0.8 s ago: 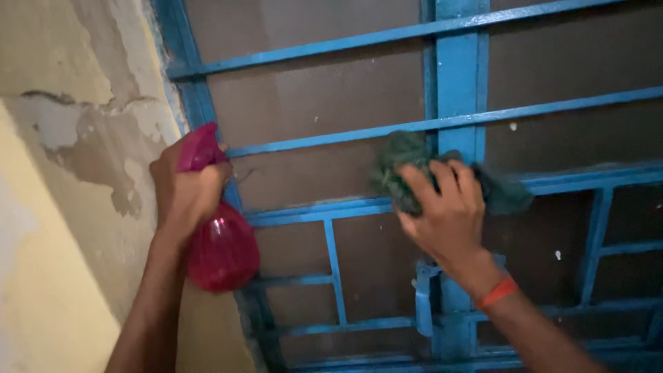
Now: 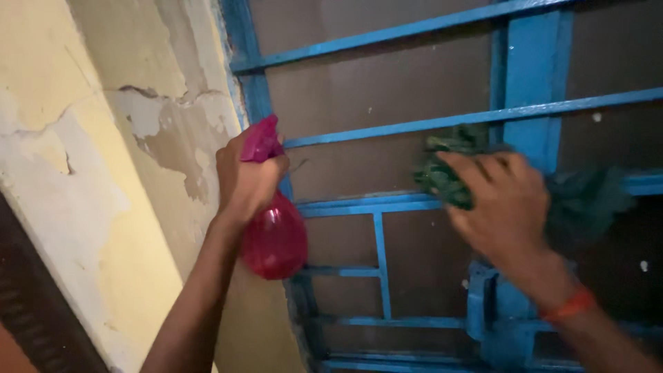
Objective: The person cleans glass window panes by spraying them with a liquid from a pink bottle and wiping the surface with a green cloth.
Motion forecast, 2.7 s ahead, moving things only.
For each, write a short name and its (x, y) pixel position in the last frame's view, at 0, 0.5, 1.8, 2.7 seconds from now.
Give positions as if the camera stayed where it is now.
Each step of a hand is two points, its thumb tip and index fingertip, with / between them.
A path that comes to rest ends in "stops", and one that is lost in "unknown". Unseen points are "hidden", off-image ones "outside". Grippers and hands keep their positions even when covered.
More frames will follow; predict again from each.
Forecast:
pink spray bottle: (271, 214) (271, 214) (341, 311) (342, 313)
green cloth: (487, 178) (355, 194) (484, 183) (482, 183)
left hand: (281, 156)/(276, 125) (281, 157)/(276, 130) (359, 250)/(354, 231) (355, 254)/(353, 238)
right hand: (447, 205)/(451, 154) (348, 211)/(321, 183) (462, 209)/(465, 172) (461, 210)/(463, 171)

